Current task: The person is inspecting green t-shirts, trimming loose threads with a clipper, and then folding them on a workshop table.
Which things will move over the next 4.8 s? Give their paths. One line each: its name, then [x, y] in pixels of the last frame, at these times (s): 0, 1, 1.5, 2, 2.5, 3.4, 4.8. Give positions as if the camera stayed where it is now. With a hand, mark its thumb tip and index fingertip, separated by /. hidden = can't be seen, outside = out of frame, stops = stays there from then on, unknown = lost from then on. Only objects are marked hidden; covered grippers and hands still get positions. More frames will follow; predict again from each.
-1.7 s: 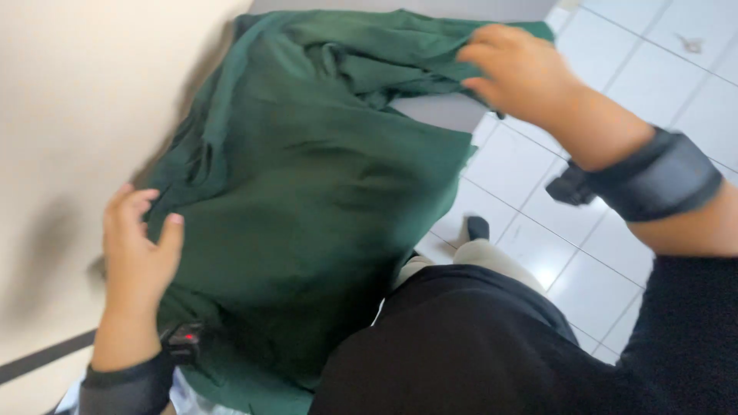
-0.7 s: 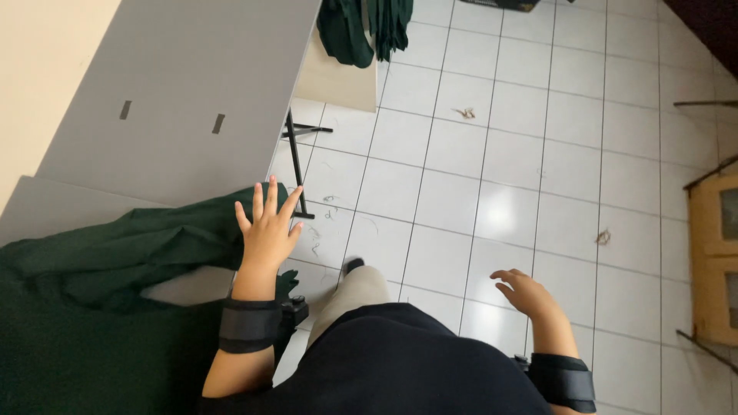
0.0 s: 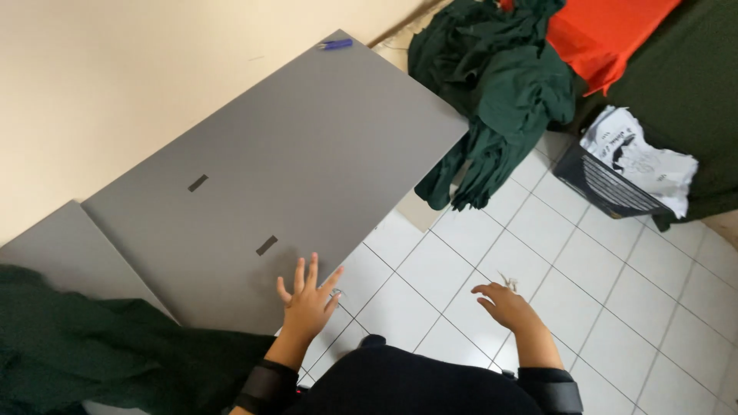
green long-sleeved t-shirt: [513, 98] [513, 98] [513, 98] [513, 98] [513, 98] [505, 76] [487, 79]
left hand: [337, 294]/[334, 265] [340, 255]/[327, 229] [359, 259]/[359, 266] [380, 229]/[379, 235] [465, 138]/[459, 126] [492, 115]/[496, 111] [431, 114]/[432, 102]
right hand: [479, 300]/[474, 293] [529, 156]/[521, 151] [533, 73]/[530, 68] [529, 61]/[526, 59] [523, 70]/[515, 46] [509, 64]/[504, 45] [500, 109]/[497, 94]

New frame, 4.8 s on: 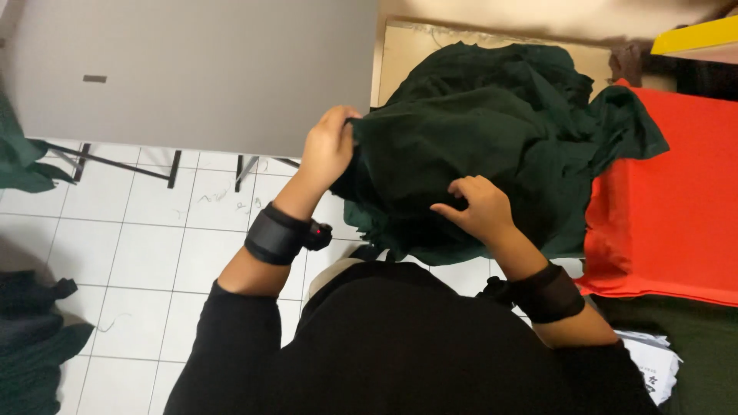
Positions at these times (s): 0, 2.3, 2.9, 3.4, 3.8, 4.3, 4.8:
green long-sleeved t-shirt: [432, 156] [300, 24] [79, 155] [62, 231] [124, 158] [180, 104] [195, 125]
left hand: [345, 126]/[355, 117] outside outside [8, 198]/outside outside outside outside
right hand: [437, 203]/[454, 188] outside [176, 173]/[122, 110] outside [91, 17]/[80, 23] outside [332, 7]/[317, 3]

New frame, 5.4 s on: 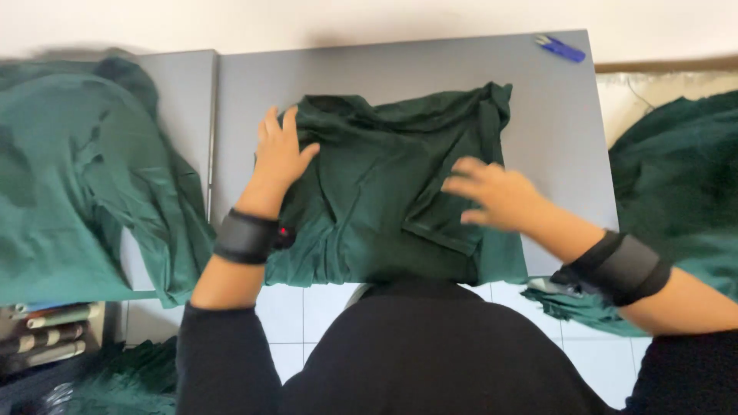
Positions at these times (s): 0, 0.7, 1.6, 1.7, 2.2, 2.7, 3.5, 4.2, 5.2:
green long-sleeved t-shirt: [386, 190] [386, 197] [391, 202] [391, 202] [391, 202] [391, 202] [380, 211] [390, 214] [403, 209]
blue thread clipper: [562, 48] [562, 48] [562, 48] [562, 48] [548, 58] [467, 126] [422, 131] [432, 180] [434, 131]
left hand: [315, 145]/[289, 106] [287, 250]/[266, 209] [308, 285]/[276, 227] [310, 287]/[280, 230] [320, 300]/[286, 241] [323, 293]/[290, 234] [329, 298]/[296, 242] [388, 209]/[390, 177] [382, 132]/[385, 132]
right hand: [464, 219]/[444, 183] [574, 213]/[558, 197] [585, 121]/[584, 108] [586, 97]/[583, 82] [554, 69]/[563, 39] [471, 119]/[464, 107] [419, 133]/[427, 133] [422, 177]/[430, 176] [420, 136]/[418, 127]

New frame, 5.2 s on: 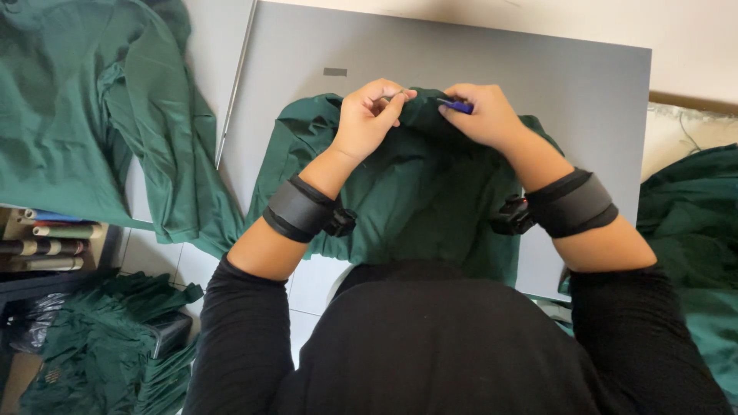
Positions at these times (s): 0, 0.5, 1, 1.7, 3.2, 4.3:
green long-sleeved t-shirt: [409, 184] [415, 185] [408, 187] [408, 188] [406, 204] [402, 214]
blue thread clipper: [457, 105] [449, 102] [433, 101] [432, 99] [591, 225] [458, 127]
left hand: [403, 97]/[406, 97] [403, 91]/[401, 88] [404, 86]/[403, 81] [401, 81]/[399, 79] [238, 304]/[239, 303] [231, 304]/[224, 293]
right hand: [442, 110]/[441, 100] [443, 113]/[447, 77] [427, 109]/[435, 85] [423, 105]/[431, 90] [581, 223]/[587, 218] [446, 134]/[451, 130]

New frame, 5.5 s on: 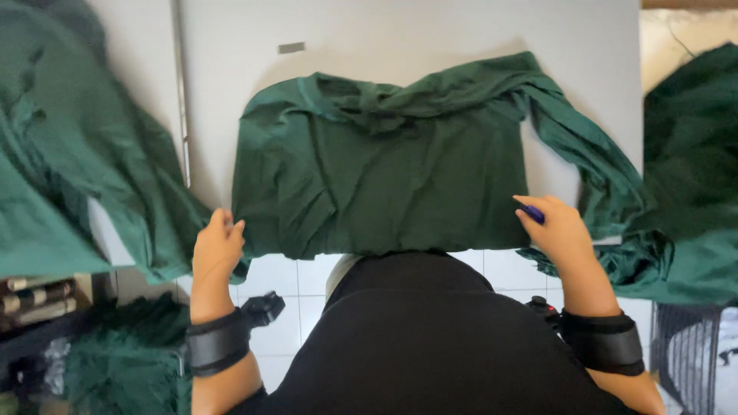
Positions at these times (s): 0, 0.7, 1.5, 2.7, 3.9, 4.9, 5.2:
green long-sleeved t-shirt: [386, 179] [388, 175] [413, 99] [399, 118] [382, 122] [394, 118] [386, 113]
blue thread clipper: [530, 212] [475, 119] outside [533, 194] [517, 206] [504, 188] [542, 134]
left hand: [240, 224]/[232, 222] [257, 216]/[241, 220] unknown
right hand: [518, 212]/[520, 196] [468, 142]/[484, 85] [549, 2]/outside [525, 200]/[531, 187] [493, 207]/[510, 198] [494, 207]/[515, 209] [530, 143]/[535, 147]

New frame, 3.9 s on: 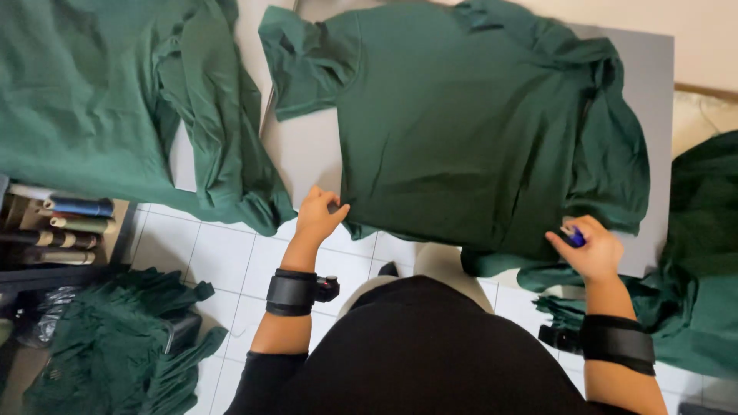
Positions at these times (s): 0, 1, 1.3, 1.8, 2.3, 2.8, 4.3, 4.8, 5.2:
green long-sleeved t-shirt: [461, 144] [469, 146] [467, 137] [482, 121] [479, 128] [484, 130] [469, 142] [464, 130] [471, 130]
blue thread clipper: [573, 236] [555, 230] [598, 181] [607, 174] [580, 230] [592, 233] [379, 190] [350, 192] [378, 202]
left hand: [347, 209]/[337, 207] [350, 139]/[344, 141] [333, 116]/[329, 117] [357, 140]/[352, 122] [384, 204]/[384, 178] [368, 197]/[367, 194] [345, 192]/[323, 177] [334, 188]/[313, 178] [340, 209]/[324, 201]
right hand: [550, 235]/[567, 229] [544, 245]/[564, 252] [586, 187]/[590, 192] [598, 170]/[599, 162] [564, 235]/[586, 217] [569, 239]/[592, 220] [378, 203]/[373, 184] [350, 203]/[346, 188] [377, 211]/[375, 199]

